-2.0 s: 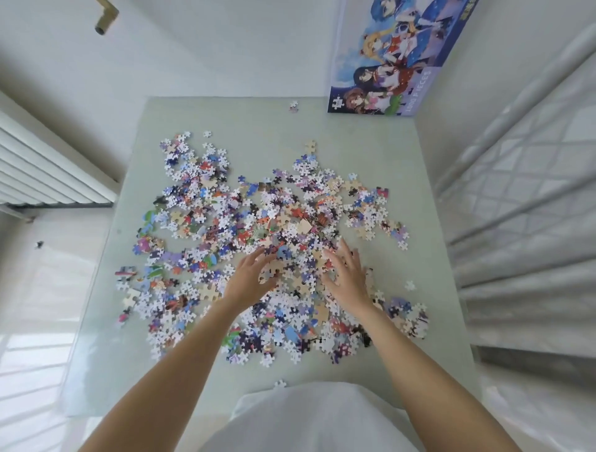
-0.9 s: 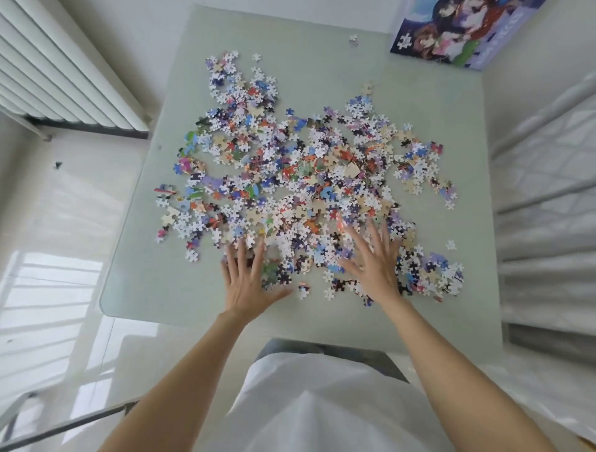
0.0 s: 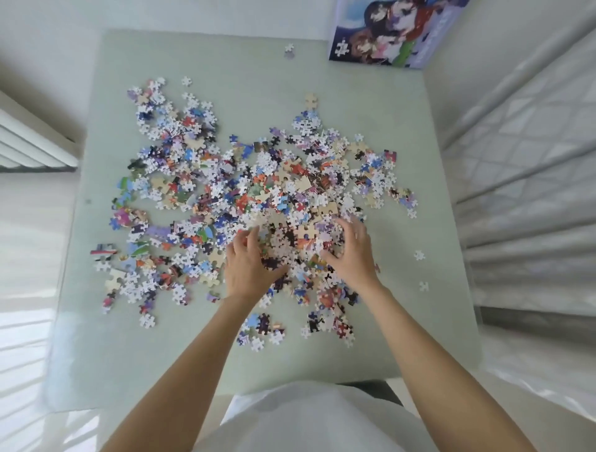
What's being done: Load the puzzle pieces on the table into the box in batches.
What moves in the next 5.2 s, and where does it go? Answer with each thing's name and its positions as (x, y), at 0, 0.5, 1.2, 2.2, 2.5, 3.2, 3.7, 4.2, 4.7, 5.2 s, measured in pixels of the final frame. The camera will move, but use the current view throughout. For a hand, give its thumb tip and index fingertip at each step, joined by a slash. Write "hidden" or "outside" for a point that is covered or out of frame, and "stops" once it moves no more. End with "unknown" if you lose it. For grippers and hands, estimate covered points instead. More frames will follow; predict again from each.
handful of puzzle pieces: hidden hidden (283, 240) (279, 240) (268, 244) outside outside hidden hidden hidden
handful of puzzle pieces: hidden (297, 235) (325, 227) (346, 222) (340, 223) outside outside outside hidden hidden
left hand: (288, 263)/(256, 225) (303, 259)/(273, 221) (298, 252)/(282, 220) (275, 247)/(278, 230) (271, 243)/(275, 233) outside outside outside outside (321, 121)/(296, 95)
right hand: (321, 248)/(334, 219) (291, 247)/(296, 222) (318, 235)/(319, 219) (335, 228)/(339, 214) (333, 230)/(329, 214) outside outside outside outside (361, 132)/(360, 108)

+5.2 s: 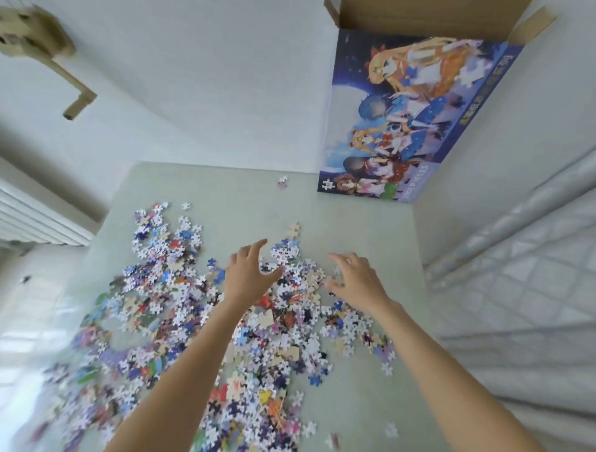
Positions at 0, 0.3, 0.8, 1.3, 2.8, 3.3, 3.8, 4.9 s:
handful of puzzle pieces: hidden hidden hidden (240, 327) (232, 319) (272, 225) outside (384, 12)
handful of puzzle pieces: hidden hidden (275, 314) (262, 312) (289, 317) (347, 235) outside (429, 33)
pile of loose puzzle pieces: (233, 336) (211, 337) (171, 339) (296, 237) stops
left hand: (283, 267)/(264, 240) (266, 356)/(233, 301) (254, 346)/(248, 306) (248, 340)/(244, 312) (241, 324)/(233, 312) (287, 229)/(278, 224) outside (398, 24)/(382, 2)
right hand: (326, 280)/(329, 252) (282, 327)/(307, 286) (272, 328)/(271, 297) (250, 321)/(256, 303) (288, 321)/(282, 315) (335, 246)/(335, 230) outside (435, 22)/(426, 24)

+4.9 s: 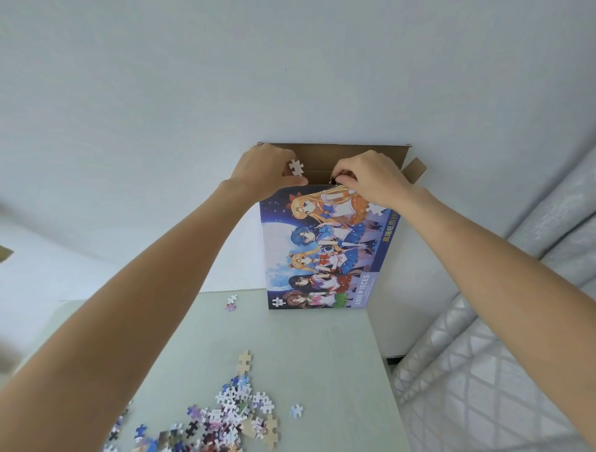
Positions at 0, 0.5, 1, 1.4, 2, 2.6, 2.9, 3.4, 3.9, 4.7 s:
pile of loose puzzle pieces: (223, 424) (223, 424) (223, 424) outside outside outside outside outside outside outside
left hand: (308, 177)/(293, 159) (297, 170)/(295, 173) outside/(226, 426) outside outside outside outside outside outside outside
right hand: (338, 173)/(333, 173) (330, 183)/(322, 184) outside/(340, 440) outside outside outside outside outside outside outside

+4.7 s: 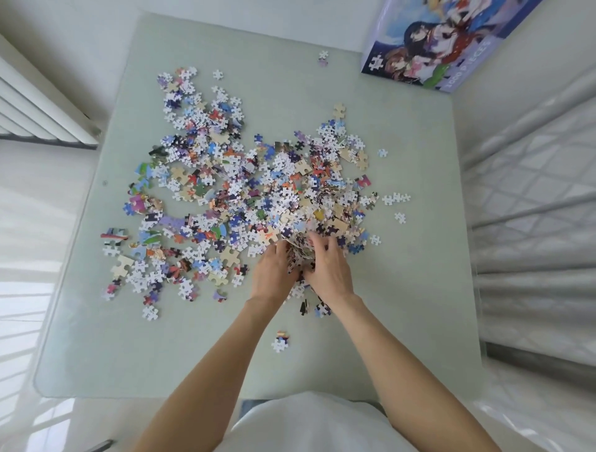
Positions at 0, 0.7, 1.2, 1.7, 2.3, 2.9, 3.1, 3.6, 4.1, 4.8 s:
handful of puzzle pieces: (292, 253) (278, 247) (348, 125) outside outside outside hidden hidden hidden hidden
handful of puzzle pieces: (307, 252) (326, 243) (410, 150) outside outside outside hidden hidden hidden hidden
pile of loose puzzle pieces: (247, 200) (254, 201) (254, 201) (254, 201) (254, 201) (254, 201) (254, 201) (254, 201) (244, 210) (360, 107)
left hand: (297, 263)/(284, 245) (286, 250)/(281, 236) (358, 133)/(357, 119) outside outside outside outside (375, 46)/(374, 38) (324, 221)/(306, 161) (313, 195)/(302, 175)
right hand: (307, 267)/(309, 232) (315, 244)/(321, 231) (396, 154)/(388, 142) outside outside outside outside (416, 82)/(408, 73) (321, 212)/(324, 162) (330, 193)/(333, 171)

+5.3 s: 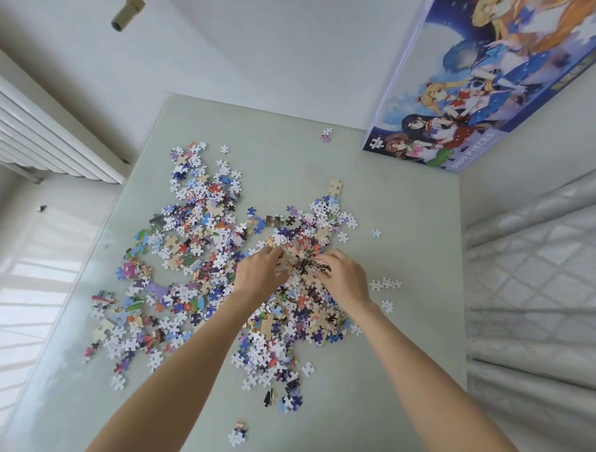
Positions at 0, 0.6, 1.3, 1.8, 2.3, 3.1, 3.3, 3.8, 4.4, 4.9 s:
handful of puzzle pieces: (286, 264) (290, 260) (381, 98) outside outside outside outside hidden hidden hidden
handful of puzzle pieces: (316, 266) (322, 260) (501, 93) outside outside outside hidden hidden hidden hidden
left hand: (288, 264)/(281, 246) (287, 266)/(285, 246) (389, 120)/(385, 89) outside outside outside outside (461, 9)/(458, 20) (286, 288)/(258, 249) (276, 328)/(253, 268)
right hand: (314, 270)/(315, 254) (318, 264)/(318, 249) (481, 94)/(486, 74) outside outside outside outside (506, 69)/(494, 65) (346, 287)/(366, 270) (289, 287)/(295, 229)

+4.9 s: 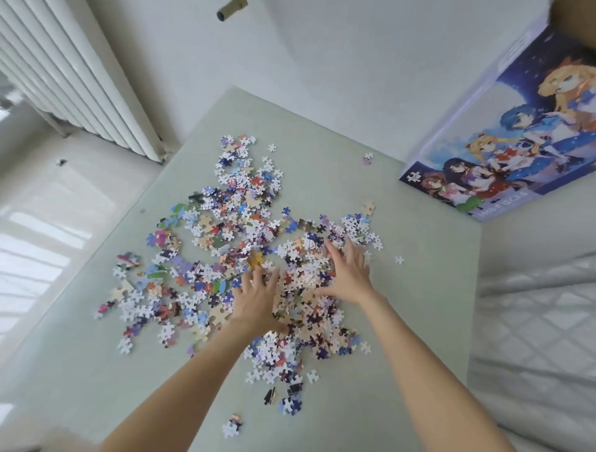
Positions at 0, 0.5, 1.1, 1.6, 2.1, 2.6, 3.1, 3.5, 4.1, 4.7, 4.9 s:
handful of puzzle pieces: hidden (285, 296) (279, 285) (275, 278) (411, 179) outside outside hidden hidden hidden hidden
handful of puzzle pieces: hidden (307, 292) (325, 287) (333, 289) (552, 179) outside outside hidden hidden hidden hidden
pile of loose puzzle pieces: (242, 270) (239, 270) (244, 267) (244, 267) (244, 267) (244, 267) (244, 267) (244, 267) (244, 267) (244, 267) (256, 274)
left hand: (289, 327)/(278, 264) (289, 318)/(285, 278) (279, 293)/(277, 273) (285, 285)/(276, 279) (418, 193)/(412, 184) outside outside outside (489, 87)/(482, 95) (267, 170)/(261, 151) (255, 156)/(246, 134)
right hand: (310, 291)/(327, 237) (304, 305)/(301, 280) (315, 294)/(330, 276) (326, 290)/(329, 279) (539, 180)/(544, 167) outside outside outside (518, 133)/(507, 132) (358, 163)/(362, 143) (343, 163)/(350, 149)

